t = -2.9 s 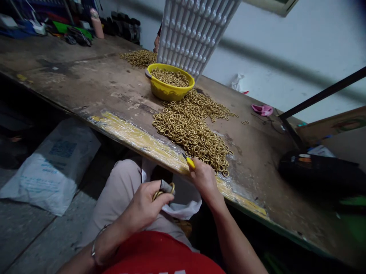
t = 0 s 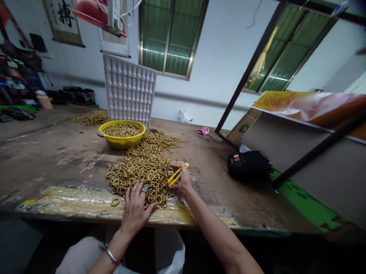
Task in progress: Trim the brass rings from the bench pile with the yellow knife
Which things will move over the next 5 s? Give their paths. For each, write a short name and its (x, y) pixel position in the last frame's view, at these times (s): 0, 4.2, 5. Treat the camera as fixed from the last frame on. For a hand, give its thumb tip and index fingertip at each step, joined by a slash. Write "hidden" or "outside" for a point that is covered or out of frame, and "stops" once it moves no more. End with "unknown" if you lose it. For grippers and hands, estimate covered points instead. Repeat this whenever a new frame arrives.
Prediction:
yellow utility knife: (178, 174) (189, 176) hidden
left hand: (152, 201)/(149, 193) (192, 230)/(192, 207) (190, 220)/(196, 206)
right hand: (181, 162)/(174, 166) (189, 165)/(186, 169) unknown

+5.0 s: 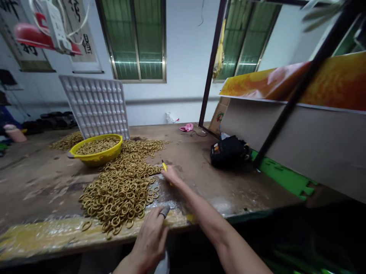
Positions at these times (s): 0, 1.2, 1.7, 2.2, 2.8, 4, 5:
thin black cord: hidden hidden (186, 135) (190, 135) (187, 169) outside outside

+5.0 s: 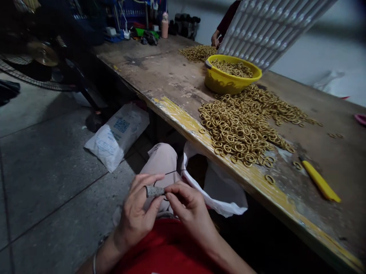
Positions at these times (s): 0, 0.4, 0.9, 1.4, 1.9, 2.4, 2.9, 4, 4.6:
thin black cord: (172, 177) (175, 181) (180, 189) (181, 189) (180, 186) (174, 188) (175, 187) (174, 184) (167, 182)
left hand: (159, 196)/(164, 183) (174, 201)/(175, 199) (182, 211)/(178, 210) (186, 211)/(179, 212) (189, 216)/(186, 215) (181, 211)/(173, 215) (183, 211)/(182, 210) (179, 207)/(173, 210) (168, 191)/(165, 199)
right hand: (168, 194)/(163, 196) (182, 201)/(173, 194) (183, 210)/(175, 205) (192, 215)/(184, 214) (188, 210)/(191, 212) (185, 211)/(183, 215) (188, 200)/(191, 209) (182, 199)/(180, 201) (183, 196)/(182, 200)

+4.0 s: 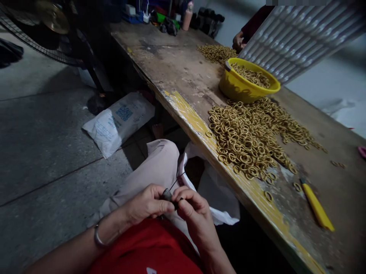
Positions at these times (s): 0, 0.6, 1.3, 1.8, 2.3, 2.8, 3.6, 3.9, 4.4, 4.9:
thin black cord: (174, 184) (167, 181) (166, 184) (169, 180) (169, 181) (169, 181) (170, 182) (170, 185) (179, 190) (178, 192)
left hand: (175, 209)/(168, 210) (166, 189)/(161, 198) (176, 205)/(171, 194) (170, 203)/(171, 195) (167, 203)/(169, 199) (169, 206)/(170, 196) (171, 201)/(173, 199) (168, 198)/(165, 193) (168, 200)/(172, 199) (170, 206)/(171, 202)
right hand: (180, 201)/(178, 203) (182, 199)/(179, 202) (179, 194)/(178, 198) (173, 201)/(172, 203) (171, 209)/(172, 200) (173, 203)/(171, 204) (180, 198)/(177, 201) (174, 199)/(176, 201) (174, 200)/(174, 203) (172, 202)/(175, 208)

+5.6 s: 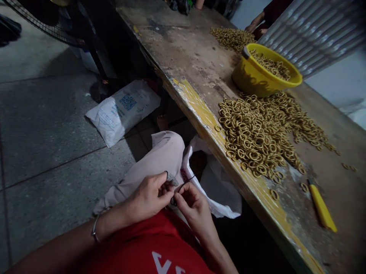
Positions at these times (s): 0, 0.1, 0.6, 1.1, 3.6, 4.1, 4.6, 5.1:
left hand: (171, 190)/(168, 193) (170, 189)/(167, 194) (169, 194)/(178, 198) (172, 188)/(168, 184) (170, 191)/(170, 189) (174, 189)/(173, 190) (174, 186)/(171, 185) (173, 186)/(169, 185)
right hand: (176, 193)/(179, 199) (176, 192)/(178, 197) (177, 186)/(176, 189) (176, 183)/(175, 183) unknown

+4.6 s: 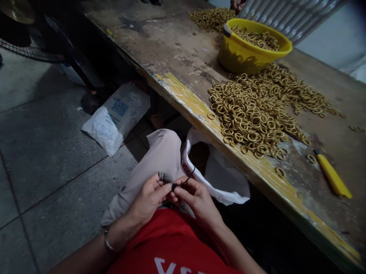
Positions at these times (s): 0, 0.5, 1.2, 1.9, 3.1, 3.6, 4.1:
thin black cord: (185, 181) (188, 186) (184, 184) (183, 181) (197, 185) (198, 183) (195, 179)
left hand: (174, 185)/(172, 184) (173, 185)/(170, 184) (176, 194)/(174, 189) (177, 193)/(172, 188) (182, 188)/(179, 190) (185, 187)/(184, 181) (184, 182)/(181, 174)
right hand: (175, 188)/(175, 187) (176, 191)/(179, 190) (176, 192)/(179, 189) (176, 194)/(178, 190) (185, 189)/(186, 193) (191, 190)/(185, 185) (190, 187)/(189, 192)

